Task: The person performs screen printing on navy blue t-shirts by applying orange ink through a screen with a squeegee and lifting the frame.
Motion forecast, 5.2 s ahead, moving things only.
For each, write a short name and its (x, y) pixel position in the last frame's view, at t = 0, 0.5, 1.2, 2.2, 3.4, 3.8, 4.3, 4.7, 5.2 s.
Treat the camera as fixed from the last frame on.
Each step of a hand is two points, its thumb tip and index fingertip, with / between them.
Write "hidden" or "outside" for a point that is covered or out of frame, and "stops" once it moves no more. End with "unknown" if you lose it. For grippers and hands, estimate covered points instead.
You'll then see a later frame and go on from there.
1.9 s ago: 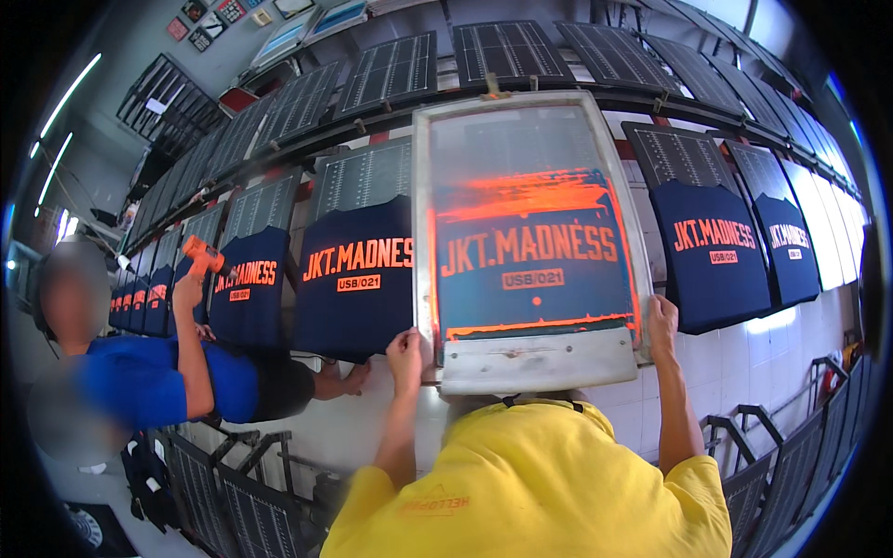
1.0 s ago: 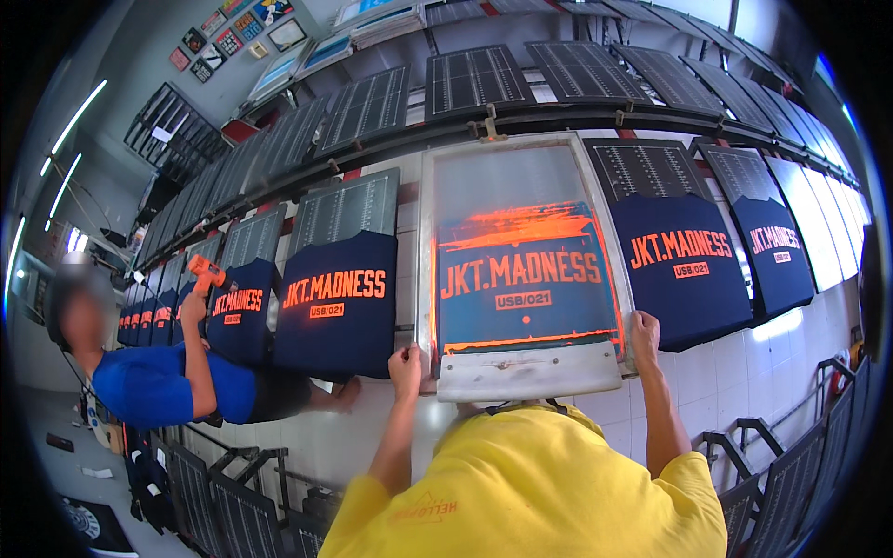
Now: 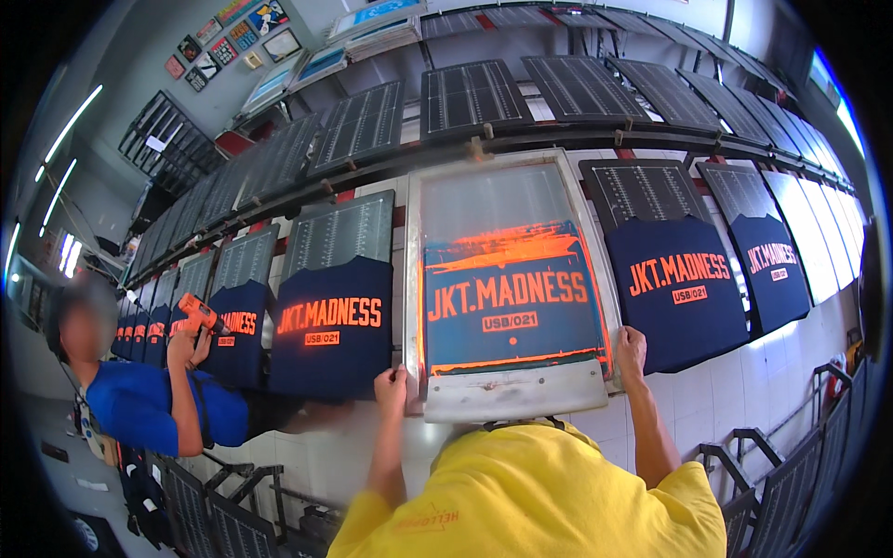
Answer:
aluminium squeegee: (515, 392) (515, 395) (517, 386) (519, 272) (520, 301) (522, 384) (532, 369) (533, 359) (509, 266)
left hand: (401, 365)/(400, 378) (406, 365)/(401, 375) (414, 385)/(418, 387) (514, 408)/(518, 429) (510, 410)/(512, 433) (513, 410)/(512, 430) stops
right hand: (622, 329)/(618, 336) (621, 329)/(616, 336) (554, 395)/(550, 372) (536, 282)/(532, 267) (539, 309)/(536, 298) (547, 392)/(541, 381) (553, 375)/(549, 362) (551, 359)/(545, 352) (520, 271)/(515, 257)

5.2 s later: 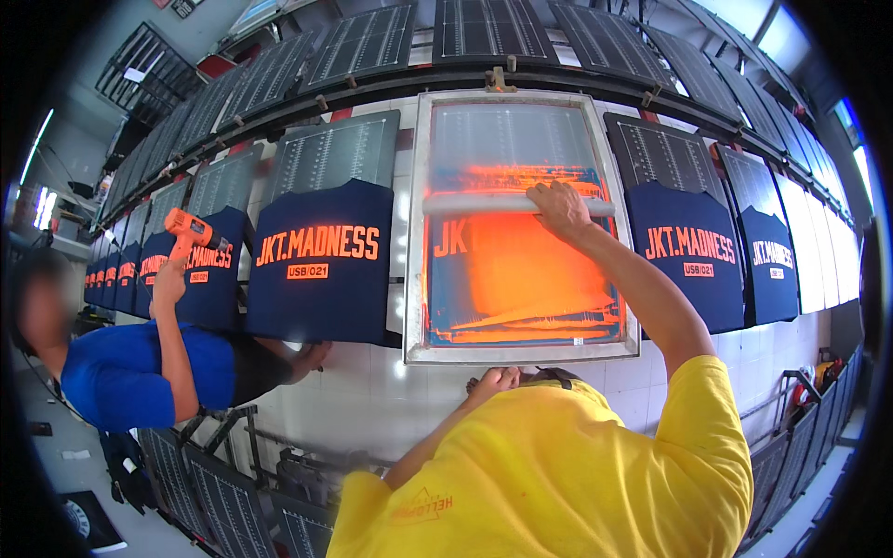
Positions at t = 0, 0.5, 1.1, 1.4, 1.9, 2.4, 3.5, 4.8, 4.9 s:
aluminium squeegee: (518, 206) (525, 223) (520, 251) (531, 314) (532, 338) (525, 341) (527, 343) (532, 338) (533, 325)
left hand: (516, 367)/(513, 389) (517, 364)/(515, 385) (517, 365)/(514, 386) (517, 364)/(512, 386) (514, 369)/(514, 383) (506, 381)/(510, 382) (397, 323)/(391, 321) (451, 340)/(460, 325) (451, 328)/(461, 315)
right hand: (536, 214)/(534, 198) (544, 231)/(543, 216) (537, 264)/(539, 250) (558, 319)/(557, 313) (551, 362)/(557, 337) (571, 342)/(583, 317) (628, 302)/(627, 295) (612, 341)/(613, 334) (614, 325)/(613, 319)

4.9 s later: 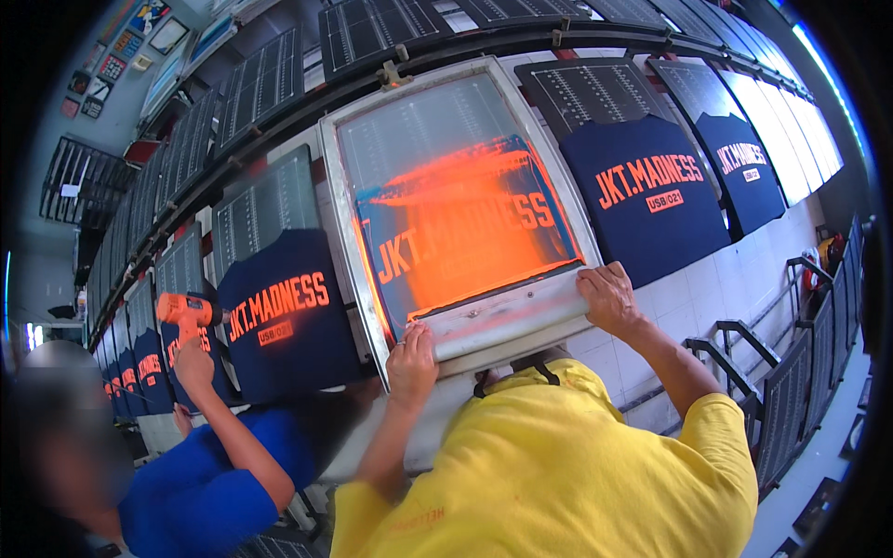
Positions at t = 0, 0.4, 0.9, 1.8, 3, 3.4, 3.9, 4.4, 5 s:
aluminium squeegee: (504, 315) (472, 215) (464, 238) (456, 253) (489, 303) (454, 211) (440, 173) (458, 207) (493, 331)
left hand: (421, 346)/(426, 330) (391, 257)/(396, 243) (377, 283)/(382, 265) (372, 281)/(378, 264) (404, 329)/(409, 318) (371, 241)/(377, 229) (353, 216)/(360, 206) (352, 253)/(358, 235) (418, 372)/(419, 353)
right hand: (587, 291)/(583, 286) (547, 189)/(544, 182) (548, 213)/(546, 205) (544, 238)/(537, 229) (574, 281)/(568, 273) (533, 190)/(531, 182) (532, 151)/(530, 143) (560, 181)/(560, 175) (567, 336)/(568, 307)

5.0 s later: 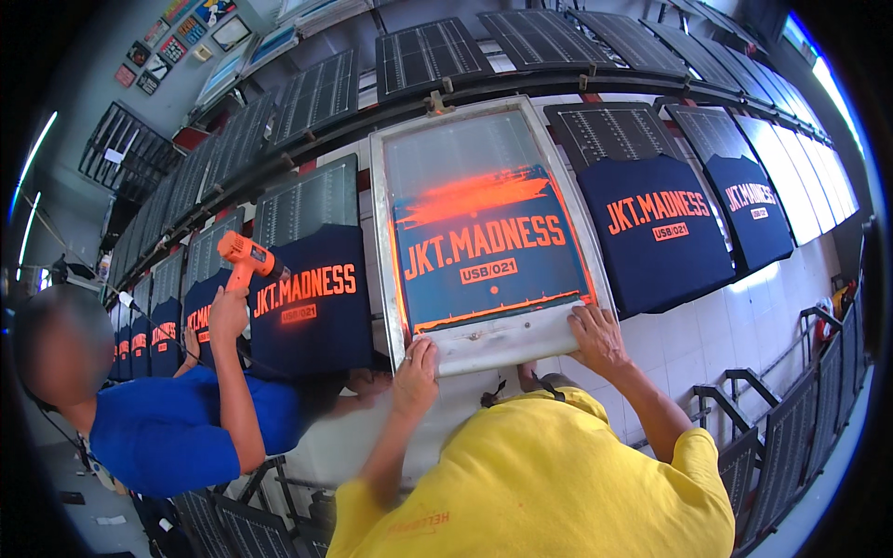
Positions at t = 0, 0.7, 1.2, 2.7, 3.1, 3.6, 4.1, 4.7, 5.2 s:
metal-framed printing screen: (481, 226) (478, 218) (478, 220) (623, 202) (645, 198) (640, 194) (638, 194) (637, 195) (656, 192)
aluminium squeegee: (502, 339) (500, 343) (496, 350) (650, 318) (670, 305) (665, 298) (663, 299) (661, 303) (677, 294)
left hand: (427, 367)/(431, 347) (386, 339)/(387, 341) (380, 338)/(385, 344) (541, 308)/(538, 311) (576, 295)/(575, 304) (570, 286)/(570, 302) (569, 287)/(570, 303) (568, 287)/(559, 303) (585, 285)/(578, 290)
right hand: (571, 347)/(573, 319) (606, 288)/(604, 279) (600, 288)/(598, 287) (717, 259)/(714, 252) (727, 253)/(723, 245) (724, 245)/(720, 238) (722, 248)/(717, 241) (717, 247)/(714, 244) (724, 241)/(727, 228)

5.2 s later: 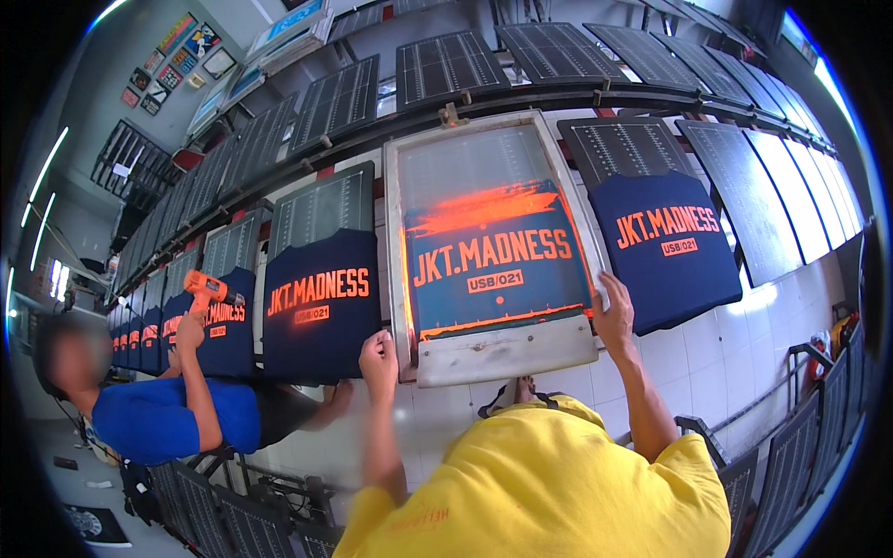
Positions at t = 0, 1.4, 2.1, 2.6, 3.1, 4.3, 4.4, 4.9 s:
aluminium squeegee: (507, 352) (491, 210) (483, 224) (513, 310) (495, 208) (518, 350) stops
left hand: (385, 334)/(388, 337) (504, 373)/(508, 396) (506, 372)/(508, 393) (506, 371)/(508, 392) (505, 375)/(505, 397) (504, 384)/(508, 387) (494, 394)/(497, 397) (395, 344)/(393, 346)
right hand: (596, 291)/(603, 274) (515, 211)/(512, 199) (505, 229)/(501, 220) (537, 305)/(534, 295) (518, 208)/(517, 199) (541, 362)/(544, 332) (567, 331)/(574, 307) (612, 296)/(612, 290)

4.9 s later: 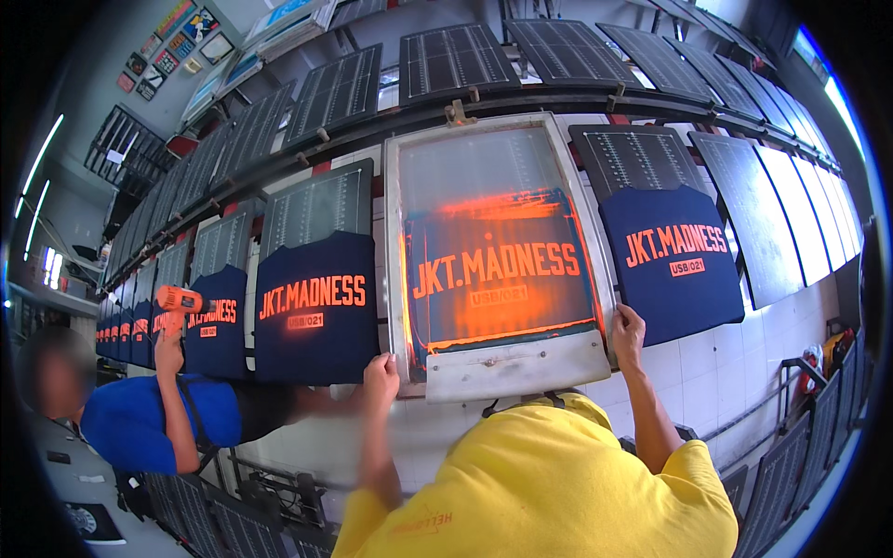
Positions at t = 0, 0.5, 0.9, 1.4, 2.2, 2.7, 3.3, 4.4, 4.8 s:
aluminium squeegee: (516, 367) (516, 367) (516, 367) (516, 346) (512, 274) (501, 237) (503, 364) (495, 280) (509, 357)
left hand: (391, 355)/(389, 355) (392, 352)/(389, 357) (424, 393)/(416, 369) (432, 367)/(439, 348) (429, 292)/(439, 278) (420, 260)/(427, 248) (416, 376)/(426, 364) (407, 295)/(417, 280) (426, 367)/(435, 354)
right hand: (616, 313)/(616, 306) (618, 311)/(618, 306) (596, 373)/(595, 333) (597, 349)/(596, 332) (591, 269)/(588, 262) (579, 230)/(575, 225) (586, 353)/(581, 343) (578, 275)/(574, 267) (594, 349)/(590, 339)

